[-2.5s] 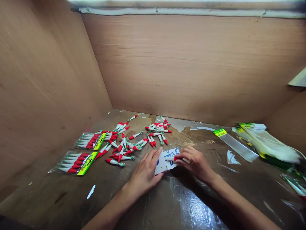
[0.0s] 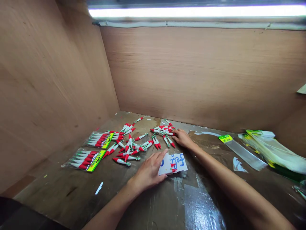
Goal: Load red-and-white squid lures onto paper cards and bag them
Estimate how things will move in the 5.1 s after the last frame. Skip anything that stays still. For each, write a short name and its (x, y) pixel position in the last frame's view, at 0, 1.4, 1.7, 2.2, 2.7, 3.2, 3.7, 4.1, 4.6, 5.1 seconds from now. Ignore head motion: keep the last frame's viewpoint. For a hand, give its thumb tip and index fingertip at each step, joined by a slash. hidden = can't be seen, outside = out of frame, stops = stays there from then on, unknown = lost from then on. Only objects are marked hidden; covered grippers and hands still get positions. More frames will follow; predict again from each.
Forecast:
red-and-white squid lure: (170, 134) (187, 143) (188, 144) (189, 145) (178, 161) (175, 168) stops
red-and-white squid lure: (171, 142) (171, 142) (171, 142) (171, 142) (171, 142) (171, 142) (169, 138) (182, 142) (175, 161) (176, 166)
right hand: (174, 136)/(173, 133) (194, 154)/(187, 150) (196, 154)/(188, 150) (196, 155)/(189, 151) (185, 163)/(183, 163) (177, 146)/(176, 147) (172, 142)/(173, 144) (191, 149)/(189, 147) (181, 164)/(180, 162) (173, 141)/(166, 139)

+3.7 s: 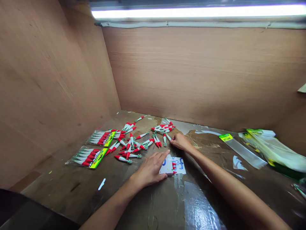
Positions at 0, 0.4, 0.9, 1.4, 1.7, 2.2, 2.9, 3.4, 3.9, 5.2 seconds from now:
folded white paper card with blue lettering: (172, 165) (173, 165) (173, 166) (173, 166) (173, 167) (174, 167) (171, 166) (180, 172) (200, 188) (198, 176)
clear plastic bag with yellow-green header: (241, 150) (241, 150) (241, 150) (241, 150) (241, 150) (241, 150) (241, 150) (238, 144) (249, 149) (171, 163)
red-and-white squid lure: (169, 137) (182, 141) (175, 160) (176, 165) (176, 165) (176, 165) (176, 165) (176, 165) (176, 165) hidden
red-and-white squid lure: (165, 139) (165, 139) (165, 139) (165, 139) (171, 133) (187, 152) (176, 160) (181, 163) (181, 163) hidden
left hand: (165, 175)/(170, 151) (165, 176)/(170, 150) (166, 175)/(171, 149) (166, 177)/(171, 151) (165, 178)/(170, 152) (165, 177)/(171, 151) (165, 177)/(170, 151) (171, 181)/(178, 156) (197, 194)/(203, 159) (167, 155)/(161, 155)
right hand: (172, 141)/(173, 143) (190, 148)/(189, 145) (181, 162)/(180, 160) (173, 139)/(166, 137) (171, 136)/(168, 134) (193, 158)/(190, 156) (174, 160)/(173, 163) (241, 152)/(241, 152) (240, 152)/(239, 153) (189, 205)/(172, 175)

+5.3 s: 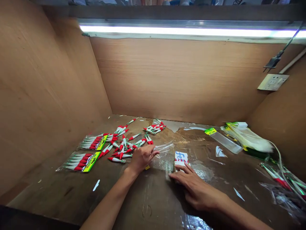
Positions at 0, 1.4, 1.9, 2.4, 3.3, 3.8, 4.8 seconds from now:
folded white paper card with blue lettering: (181, 161) (209, 187) (202, 192) (204, 199) (197, 191) (187, 190) (201, 185)
clear plastic bag with yellow-green header: (160, 157) (172, 175) (165, 176) (165, 177) (166, 174) (168, 180) (177, 173)
red-and-white squid lure: hidden (198, 176) (190, 182) (191, 188) (185, 183) hidden hidden
red-and-white squid lure: hidden (198, 181) (190, 187) (191, 194) (184, 187) hidden hidden
red-and-white squid lure: hidden (198, 186) (190, 192) (192, 200) (184, 192) hidden hidden
red-and-white squid lure: hidden (198, 191) (190, 198) (192, 206) (183, 198) hidden hidden
red-and-white squid lure: hidden (202, 194) (194, 201) (196, 209) (186, 199) hidden hidden
left hand: (159, 152)/(153, 152) (170, 194)/(177, 181) (186, 204)/(186, 191) (183, 202)/(187, 201) (178, 188)/(178, 192) (193, 217)/(197, 208) (205, 206)/(198, 172)
right hand: (190, 194)/(171, 177) (225, 202)/(215, 178) (218, 210)/(207, 184) (221, 218)/(210, 189) (208, 210)/(203, 183) (204, 211)/(193, 182) (199, 195)/(204, 165)

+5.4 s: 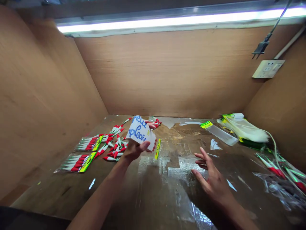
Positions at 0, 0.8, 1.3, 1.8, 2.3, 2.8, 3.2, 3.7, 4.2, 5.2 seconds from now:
folded white paper card with blue lettering: (141, 133) (163, 155) (187, 133) (193, 136) stops
clear plastic bag with yellow-green header: (151, 143) (164, 178) (164, 182) (168, 174) (171, 167) (172, 170) (172, 175) (173, 181) (175, 186) (175, 177)
left hand: (151, 143)/(151, 132) (155, 151)/(172, 147) (148, 140)/(168, 141) (151, 140)/(165, 139) (170, 160)/(169, 160) (174, 162)/(172, 159) (175, 165)/(171, 164) (177, 171)/(175, 165) (177, 167)/(178, 165) (176, 171)/(176, 169)
right hand: (195, 170)/(202, 150) (175, 149)/(176, 134) (194, 127)/(201, 120) unknown

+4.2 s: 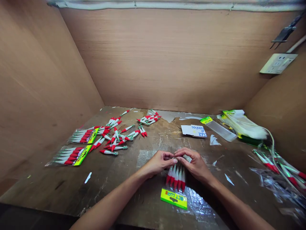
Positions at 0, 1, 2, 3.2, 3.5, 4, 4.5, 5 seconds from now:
clear plastic bag with yellow-green header: (175, 181) (175, 171) (176, 178) (175, 184) (175, 184) (176, 172) (178, 177) (176, 177)
left hand: (178, 163)/(179, 160) (177, 166)/(176, 163) (176, 153)/(174, 159) (170, 156)/(169, 163) (173, 155)/(176, 157) (169, 146)/(172, 144) (176, 155)/(175, 154) (174, 160)/(174, 152)
right hand: (179, 158)/(176, 157) (182, 152)/(179, 146) (180, 156)/(179, 158) (174, 152)/(175, 156) (182, 142)/(180, 143) (249, 148)/(243, 138) (181, 155)/(179, 156) (181, 155)/(179, 156)

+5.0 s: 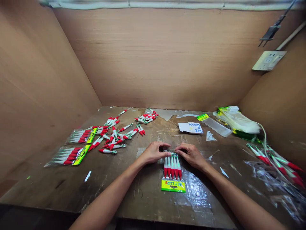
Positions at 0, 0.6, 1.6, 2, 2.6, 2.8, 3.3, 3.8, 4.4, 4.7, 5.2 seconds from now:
folded white paper card with blue lettering: (190, 128) (190, 128) (190, 127) (168, 140) (152, 148) stops
clear plastic bag with yellow-green header: (173, 171) (173, 173) (164, 188) hidden hidden hidden hidden hidden hidden hidden hidden
red-and-white squid lure: (140, 130) (140, 130) (140, 130) (140, 130) (140, 130) (136, 130) (163, 147) (155, 151) stops
red-and-white squid lure: (142, 129) (142, 129) (142, 129) (142, 129) (142, 129) (142, 129) (142, 129) (142, 129) (151, 128) (164, 145) (159, 149)
left hand: (171, 156)/(171, 148) (171, 163)/(171, 154) (164, 180)/(161, 166) unknown
right hand: (177, 151)/(176, 152) (182, 158)/(176, 157) (191, 136)/(182, 126) (176, 132)/(178, 131) (143, 132)/(145, 133) (142, 129)/(143, 128) (169, 146)/(168, 147) (157, 144)/(155, 144) (153, 129)/(152, 128) (168, 146)/(167, 145) (159, 146)/(158, 149)

